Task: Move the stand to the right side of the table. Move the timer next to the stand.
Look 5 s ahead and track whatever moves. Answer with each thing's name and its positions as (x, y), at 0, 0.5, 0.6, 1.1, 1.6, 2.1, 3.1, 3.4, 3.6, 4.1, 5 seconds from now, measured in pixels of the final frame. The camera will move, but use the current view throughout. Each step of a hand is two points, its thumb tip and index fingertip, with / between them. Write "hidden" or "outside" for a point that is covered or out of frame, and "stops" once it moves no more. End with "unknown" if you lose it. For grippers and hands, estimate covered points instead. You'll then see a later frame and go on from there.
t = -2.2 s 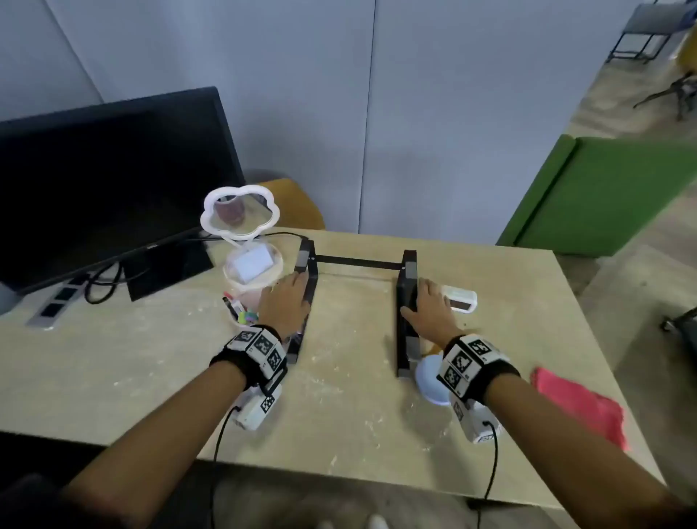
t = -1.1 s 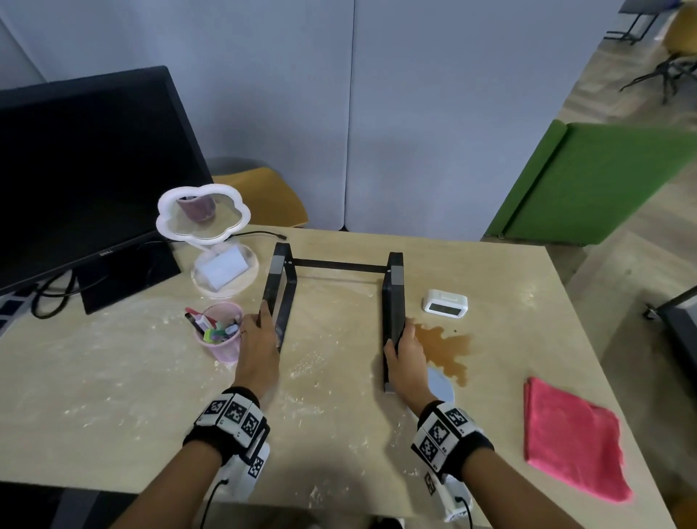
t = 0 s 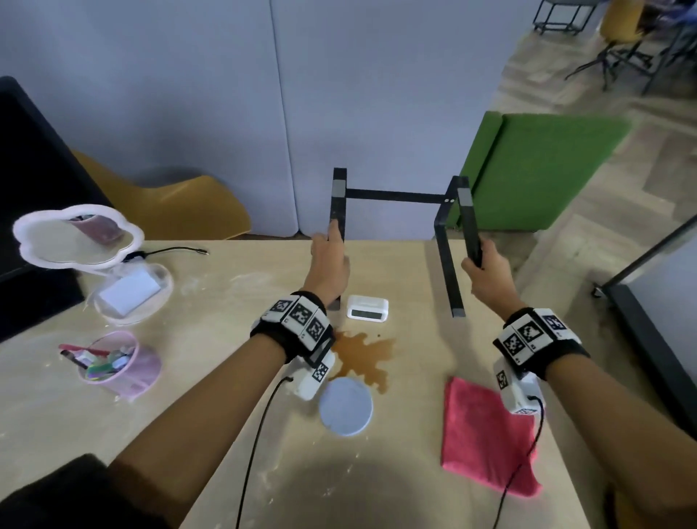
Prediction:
black metal laptop stand: (399, 227) (458, 248) (462, 250) (445, 253) stops
white digital timer: (368, 309) (368, 309) (368, 309) (368, 309) (368, 309) (352, 307) (439, 305) (448, 308) (448, 309) (458, 312) (458, 312)
round light blue coaster: (345, 406) (345, 406) (345, 406) (345, 406) (345, 406) (345, 406) (345, 406) (345, 406) (345, 406) (342, 408) (382, 366)
left hand: (341, 256)/(335, 218) (410, 261)/(407, 235) (412, 264)/(414, 240) (401, 276)/(396, 252) (369, 302)/(369, 285) (296, 364)/(299, 338) (294, 361)/(301, 339) (292, 364)/(300, 339) (294, 364)/(301, 339) (305, 385)/(303, 357) (311, 402)/(305, 364)
right hand: (468, 259)/(471, 249) (520, 283)/(528, 276) (525, 284)/(533, 278) (507, 283)/(514, 272) (485, 268)/(504, 261) (357, 307)/(348, 280) (454, 316)/(439, 287) (459, 318)/(448, 290) (446, 314)/(448, 287) (334, 400)/(343, 362) (367, 392)/(389, 350)

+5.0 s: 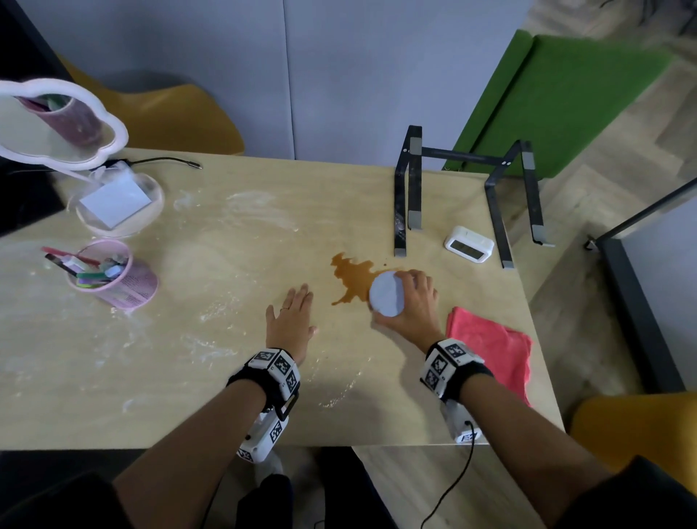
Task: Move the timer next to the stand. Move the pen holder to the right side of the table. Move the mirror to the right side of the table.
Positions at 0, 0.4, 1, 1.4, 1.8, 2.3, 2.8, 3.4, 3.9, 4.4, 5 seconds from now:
round light blue coaster: (389, 293) (441, 275) (449, 284) stops
pink pen holder with pens: (113, 275) (113, 275) (113, 275) (113, 275) (112, 275) (162, 260) (289, 239) (410, 253) (523, 284) (520, 286) (506, 289)
left hand: (315, 323)/(309, 288) (315, 324)/(308, 288) (265, 316)/(255, 286) (149, 327)/(98, 322) (140, 278)/(83, 267) (181, 259)/(127, 241) (308, 253)/(273, 218) (325, 311)/(291, 256) (310, 327)/(283, 274) (309, 327)/(283, 275) (267, 305)/(245, 270)
right hand: (373, 316)/(397, 279) (426, 294)/(453, 264) (331, 292)/(333, 265) (265, 322)/(268, 285) (265, 323)/(271, 286) (255, 311)/(268, 259) (275, 274)/(298, 222) (384, 267)/(418, 241) (496, 292)/(537, 280) (495, 293)/(537, 290) (350, 286)/(361, 268)

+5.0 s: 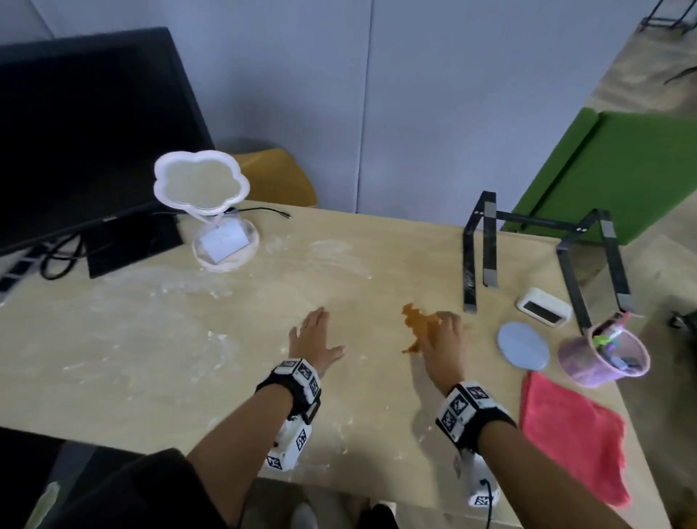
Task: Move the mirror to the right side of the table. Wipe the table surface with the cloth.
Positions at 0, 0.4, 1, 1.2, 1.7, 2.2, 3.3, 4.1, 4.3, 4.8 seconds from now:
cloud-shaped mirror with tray base: (209, 206) (209, 206) (216, 205) (218, 204) (268, 195) (362, 211) (424, 228) stops
left hand: (345, 345)/(327, 309) (247, 289)/(222, 274) (214, 221)/(195, 210) (199, 212)/(190, 202) (237, 201)/(248, 205) (330, 216)/(340, 218) (400, 318)/(384, 274) (379, 331)/(381, 300) (375, 356)/(377, 326) (373, 452)/(369, 395)
right hand: (426, 336)/(436, 319) (335, 343)/(350, 314) (317, 322)/(332, 300) (317, 322)/(331, 302) (314, 265)/(326, 243) (337, 237)/(346, 235) (434, 207)/(435, 214) (456, 229)/(459, 220) (466, 257)/(466, 241) (515, 432)/(544, 419)

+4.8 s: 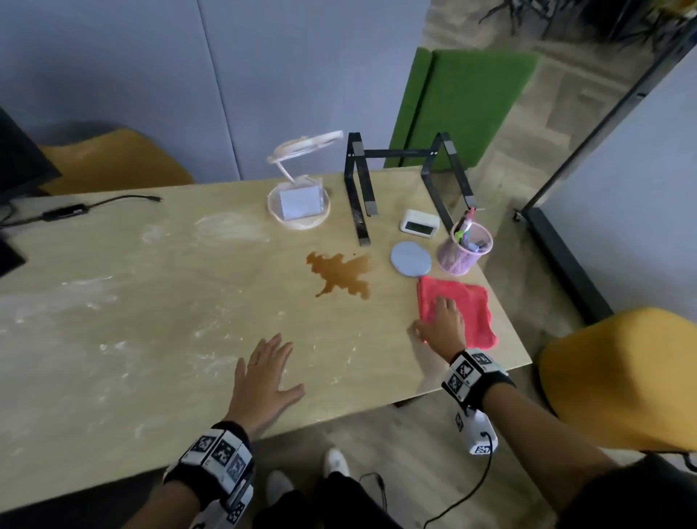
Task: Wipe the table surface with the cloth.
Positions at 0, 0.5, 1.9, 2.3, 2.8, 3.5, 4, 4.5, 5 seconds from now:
red cloth: (457, 311) (459, 309) (165, 342) (167, 320) (218, 221) (227, 210) (184, 204) (117, 229) (113, 277)
left hand: (309, 384)/(293, 340) (306, 386)/(293, 358) (187, 333)/(178, 317) (187, 321)/(179, 296) (31, 385)/(13, 388) outside stops
right hand: (416, 324)/(435, 307) (435, 321)/(450, 305) (194, 323)/(186, 297) (185, 317)/(174, 294) (218, 226)/(222, 202) (234, 229)/(250, 208) (198, 223)/(204, 198) (152, 239)/(128, 224) (163, 285)/(126, 277)

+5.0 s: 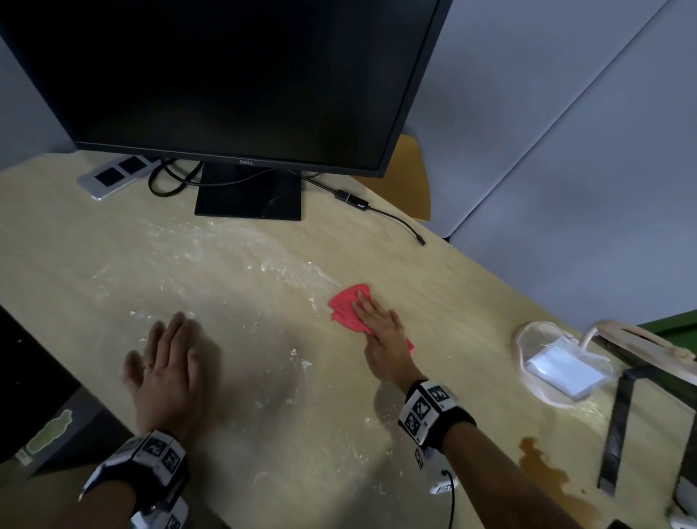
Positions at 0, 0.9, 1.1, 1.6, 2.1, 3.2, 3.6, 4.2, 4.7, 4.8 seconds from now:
red cloth: (356, 310) (379, 304) (361, 310) (323, 392) (442, 370) (384, 494) outside outside outside outside
left hand: (195, 353)/(190, 322) (192, 354)/(184, 324) (194, 354)/(184, 324) (192, 356)/(182, 324) (271, 399)/(268, 363) (267, 403)/(272, 369) stops
right hand: (372, 333)/(353, 301) (388, 323)/(383, 296) (372, 332)/(363, 301) (342, 408)/(326, 385) (451, 363)/(435, 352) (403, 510)/(382, 494) outside outside outside outside

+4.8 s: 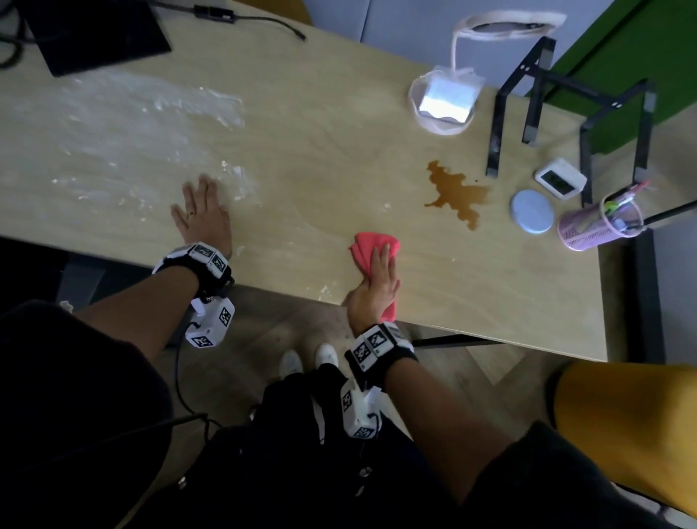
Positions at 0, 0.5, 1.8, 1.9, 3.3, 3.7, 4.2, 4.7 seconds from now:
red cloth: (376, 257) (305, 240) (285, 241) (283, 246) (206, 160) (176, 248) (229, 189) (187, 239)
left hand: (219, 207)/(211, 181) (220, 207)/(211, 180) (219, 204)/(210, 179) (213, 203)/(205, 178) (104, 204)/(80, 185) (105, 205)/(78, 187) stops
right hand: (371, 286)/(382, 246) (300, 262)/(307, 225) (299, 257)/(287, 232) (293, 267)/(284, 237) (224, 178)/(196, 148) (194, 260)/(158, 244) (241, 208)/(227, 184) (198, 235)/(178, 221)

